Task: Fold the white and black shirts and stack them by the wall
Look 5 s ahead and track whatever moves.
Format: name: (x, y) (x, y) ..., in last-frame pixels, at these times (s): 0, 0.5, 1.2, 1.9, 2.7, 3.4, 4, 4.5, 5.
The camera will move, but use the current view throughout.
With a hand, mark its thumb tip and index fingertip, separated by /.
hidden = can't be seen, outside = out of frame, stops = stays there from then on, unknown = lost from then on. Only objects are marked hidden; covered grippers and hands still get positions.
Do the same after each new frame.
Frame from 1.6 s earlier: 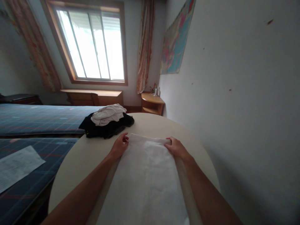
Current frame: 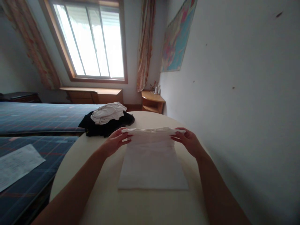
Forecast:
white shirt: (152, 156) (152, 165) (152, 164) (152, 152) (152, 154) (148, 153) (147, 153) (148, 156) (151, 152)
left hand: (127, 134)/(127, 132) (122, 169)/(126, 164) (128, 150)/(132, 144) (127, 143)/(130, 139) (129, 144)/(130, 138) (130, 143)/(132, 142) (136, 140)/(132, 141) (126, 143)/(129, 142) (125, 143)/(128, 142)
right hand: (176, 133)/(174, 131) (179, 162)/(175, 162) (168, 147)/(169, 146) (139, 174)/(135, 162) (147, 147)/(143, 142) (153, 138)/(151, 132) (153, 136)/(150, 131) (144, 153)/(139, 146) (136, 171)/(134, 167)

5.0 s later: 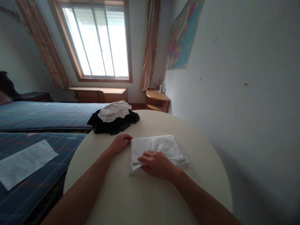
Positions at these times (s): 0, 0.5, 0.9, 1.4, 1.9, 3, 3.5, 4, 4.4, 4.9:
white shirt: (157, 151) (160, 152) (163, 150) (164, 150) (166, 152) (167, 140) (178, 133) (186, 124) (190, 127) (190, 127)
left hand: (131, 141)/(134, 140) (132, 137)/(135, 136) (155, 173)/(163, 160) (151, 167)/(160, 166) (156, 165)/(156, 168) (138, 150)/(142, 138) (136, 147)/(138, 137) (138, 148)/(140, 140) (131, 138)/(132, 131) (112, 129)/(108, 121)
right hand: (143, 168)/(140, 164) (165, 144)/(167, 146) (173, 148)/(180, 152) (176, 148)/(179, 148) (175, 149)/(179, 151) (146, 160)/(146, 145) (160, 137)/(158, 131) (172, 127)/(171, 123) (165, 135)/(166, 131) (164, 142)/(166, 136)

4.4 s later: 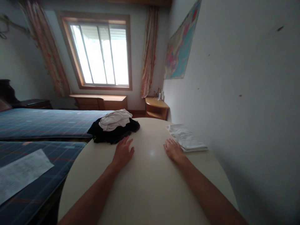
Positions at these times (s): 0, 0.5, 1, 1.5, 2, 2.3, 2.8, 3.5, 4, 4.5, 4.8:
white shirt: (116, 119) (116, 119) (116, 119) (117, 119) (130, 127) (131, 128) (141, 143) (152, 151) (148, 157) (155, 167) (153, 169)
left hand: (132, 148)/(132, 140) (113, 138)/(109, 130) (113, 137)/(109, 128) (117, 136)/(113, 125) (144, 155)/(152, 147) (136, 149)/(137, 140) (157, 171)/(160, 173) (140, 141)/(141, 145) (153, 160)/(153, 147) (146, 156)/(144, 156) (141, 147)/(141, 146)
right hand: (165, 144)/(167, 140) (166, 152)/(167, 146) (165, 152)/(167, 145) (165, 153)/(167, 146) (165, 153)/(166, 146) (165, 153)/(164, 147) (161, 164)/(156, 152) (179, 138)/(178, 138) (163, 158)/(161, 145) (189, 140)/(187, 135) (175, 145)/(174, 136)

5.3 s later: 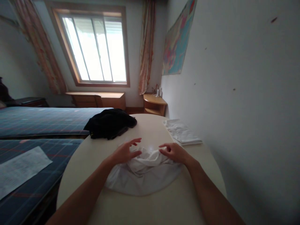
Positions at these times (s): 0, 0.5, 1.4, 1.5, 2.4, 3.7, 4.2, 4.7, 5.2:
white shirt: (145, 167) (143, 150) (143, 170) (144, 170) (139, 180) (137, 164) stops
left hand: (141, 153)/(141, 139) (130, 137)/(129, 133) (141, 149)/(142, 152) (142, 151)/(145, 145) (146, 148)/(144, 149) (132, 138)/(129, 131) (132, 136)/(129, 133) (128, 136)/(132, 131) (128, 134)/(126, 130)
right hand: (160, 151)/(159, 148) (165, 140)/(166, 139) (167, 140)/(165, 139) (168, 138)/(167, 139) (152, 150)/(155, 148) (167, 142)/(165, 146) (167, 141)/(159, 136) (164, 141)/(161, 135) (170, 135)/(167, 134)

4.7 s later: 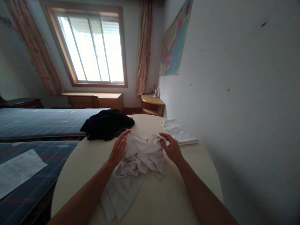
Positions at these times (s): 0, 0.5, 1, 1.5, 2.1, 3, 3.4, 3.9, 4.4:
white shirt: (135, 164) (136, 164) (135, 162) (132, 165) (135, 166) (143, 150) (147, 151) (146, 145) (145, 143)
left hand: (126, 137)/(130, 132) (126, 135)/(123, 131) (135, 151)/(133, 136) (125, 136)/(125, 131) (132, 152)/(136, 148) (130, 146)/(135, 144) (135, 151)/(136, 149) (132, 149)/(132, 149) (140, 159)/(142, 152)
right hand: (161, 141)/(159, 135) (167, 135)/(164, 134) (156, 149)/(161, 131) (161, 146)/(155, 139) (153, 153)/(151, 152) (160, 143)/(158, 142) (171, 137)/(169, 135) (172, 134)/(172, 133) (171, 135)/(171, 133)

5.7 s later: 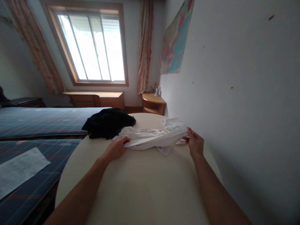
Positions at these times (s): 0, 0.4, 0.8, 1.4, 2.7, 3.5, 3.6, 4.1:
white shirt: (151, 139) (151, 138) (152, 138) (152, 138) (149, 137) (151, 141) (151, 141) (149, 157)
left hand: (125, 148)/(129, 143) (123, 134)/(121, 135) (124, 134)/(122, 133) (121, 131)/(122, 135) (110, 126)/(108, 126) (116, 130)/(115, 132) (122, 137)/(122, 138) (133, 157)/(130, 160)
right hand: (188, 128)/(185, 130) (191, 128)/(188, 127) (192, 128)/(189, 127) (193, 129)/(190, 129) (195, 128)/(195, 127) (197, 131)/(194, 133) (197, 132)/(195, 136) (171, 143)/(170, 148)

